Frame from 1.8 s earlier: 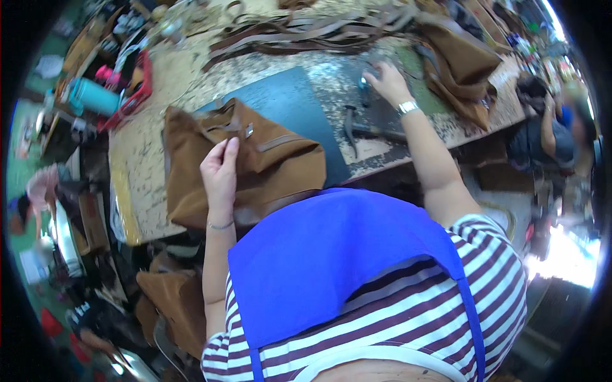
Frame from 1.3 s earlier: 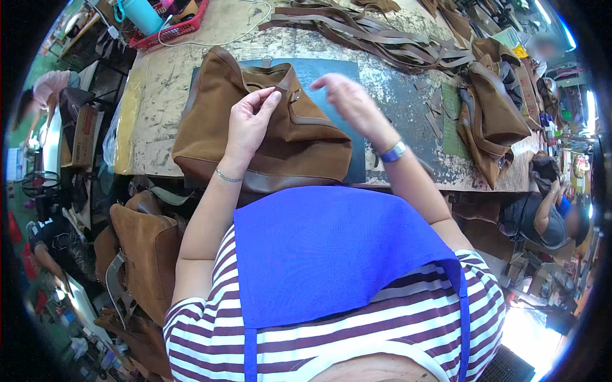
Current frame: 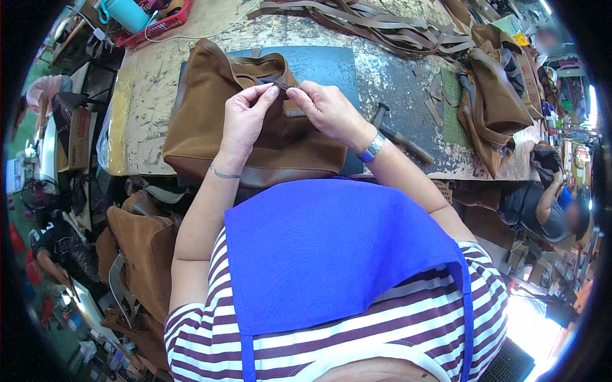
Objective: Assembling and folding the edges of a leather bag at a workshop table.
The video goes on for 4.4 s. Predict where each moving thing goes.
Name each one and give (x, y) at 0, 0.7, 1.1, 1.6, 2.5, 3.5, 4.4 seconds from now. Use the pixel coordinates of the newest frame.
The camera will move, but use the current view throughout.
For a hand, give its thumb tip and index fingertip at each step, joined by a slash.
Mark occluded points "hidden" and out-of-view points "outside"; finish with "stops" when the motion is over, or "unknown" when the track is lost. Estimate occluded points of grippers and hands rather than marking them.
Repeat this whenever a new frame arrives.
brown leather bag: (253, 124) (253, 121) (255, 123) (252, 140) (259, 148) (265, 151) (262, 155)
teal thread snips: hidden (379, 71) (404, 80) stops
left hand: (275, 89)/(278, 84) (273, 92)/(270, 81) (264, 81)/(262, 56) (237, 75)/(231, 66) (241, 56)/(246, 60) (269, 90)/(271, 80) (264, 92)/(257, 65)
right hand: (292, 92)/(300, 98) (376, 68)/(378, 77) (270, 58)/(260, 51) (248, 65)/(249, 69) (260, 70)/(256, 74) (282, 85)/(278, 87) (271, 77)/(265, 83)

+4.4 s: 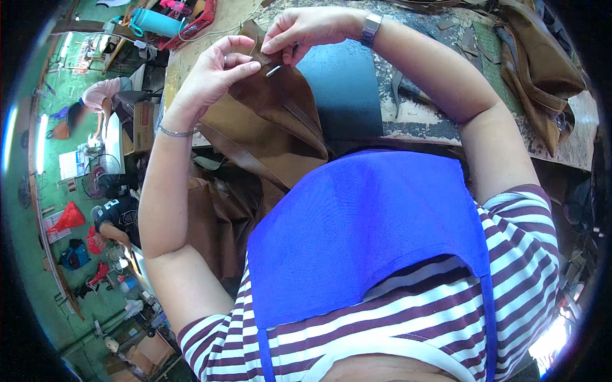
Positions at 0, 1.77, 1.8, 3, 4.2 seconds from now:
brown leather bag: (268, 119) (272, 104) (272, 104) (282, 99) (294, 103)
left hand: (257, 65)/(253, 45) (293, 65)/(289, 56) (294, 65)/(290, 56) (311, 53)/(309, 46) (324, 58)/(327, 57)
right hand: (261, 52)/(264, 57) (310, 50)/(301, 46) (309, 56)/(300, 50) (339, 52)/(338, 50) (356, 58)/(357, 57)

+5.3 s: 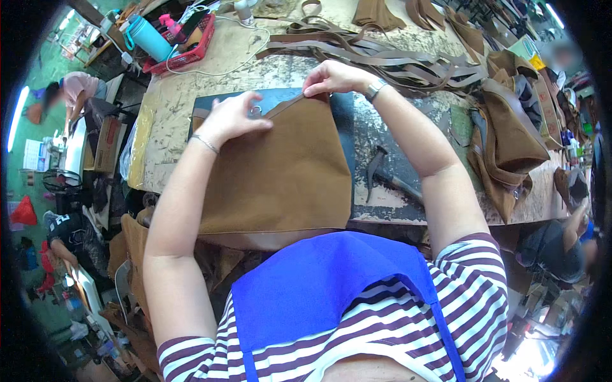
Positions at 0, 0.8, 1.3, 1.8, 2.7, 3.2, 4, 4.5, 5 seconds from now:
brown leather bag: (277, 167) (280, 174) (279, 177) (280, 178) (277, 181) (278, 183) (275, 183) (273, 181) (275, 161)
left hand: (267, 124)/(257, 101) (291, 111)/(289, 108) (290, 116)/(286, 109) (283, 120)/(279, 112) (268, 121)/(264, 117) (270, 121)/(266, 115) (250, 119)/(249, 117) (237, 111)/(234, 88) (203, 155)/(182, 140)
right hand: (306, 92)/(306, 92) (307, 103)/(304, 98) (302, 106)/(302, 103) (298, 110)/(294, 102) (291, 111)/(291, 106) (280, 115)/(282, 110) (273, 117)/(273, 110) (272, 122)/(274, 106) (325, 107)/(331, 77)

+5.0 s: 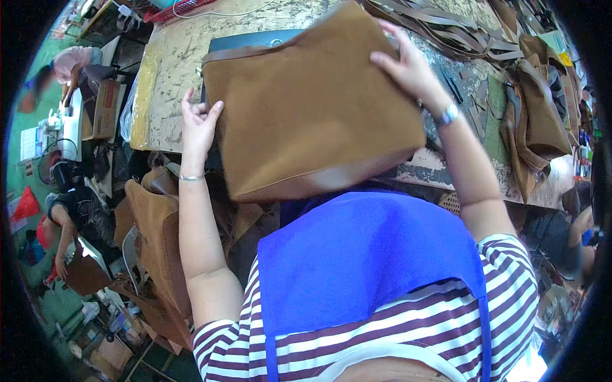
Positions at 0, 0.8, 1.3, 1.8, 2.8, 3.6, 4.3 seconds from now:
brown leather bag: (311, 110) (318, 118) (317, 120) (315, 122) (310, 124) (312, 120) (317, 119)
left hand: (222, 104)/(194, 89) (264, 66)/(264, 67) (262, 68)/(259, 68) (259, 69)/(255, 67) (243, 75)/(240, 73) (238, 79)/(236, 73) (240, 73)/(241, 59)
right hand: (373, 54)/(379, 24) (290, 52)/(286, 49) (287, 54)/(283, 52) (273, 64)/(271, 61) (262, 74)/(264, 68) (265, 73)/(263, 65) (286, 65)/(288, 60)

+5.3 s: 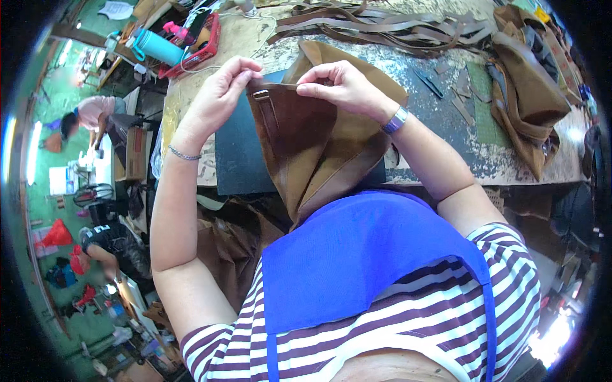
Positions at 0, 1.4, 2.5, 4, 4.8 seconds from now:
brown leather bag: (320, 134) (335, 134) (323, 136) stops
left hand: (257, 76)/(260, 68) (293, 92)/(292, 88) (281, 100)/(279, 81) (285, 104)/(278, 76) (294, 92)/(286, 68)
right hand: (301, 90)/(297, 90) (315, 89)/(308, 89) (292, 98)/(283, 89) (288, 95)/(291, 88) (298, 86)/(300, 81)

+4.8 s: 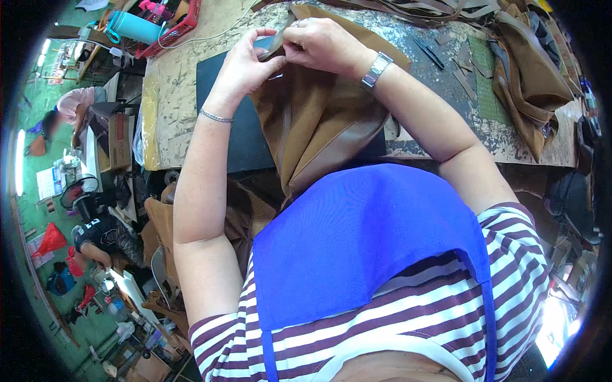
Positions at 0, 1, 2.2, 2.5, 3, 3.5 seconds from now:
left hand: (284, 60)/(274, 35) (275, 65)/(273, 59) (273, 67)/(276, 45) (271, 61)/(273, 39) (271, 54)/(272, 36) (276, 54)/(280, 38)
right hand: (288, 53)/(290, 47) (292, 59)/(292, 57) (290, 62)/(286, 59) (281, 51)/(287, 59) (290, 51)/(291, 49) (310, 59)/(308, 64)

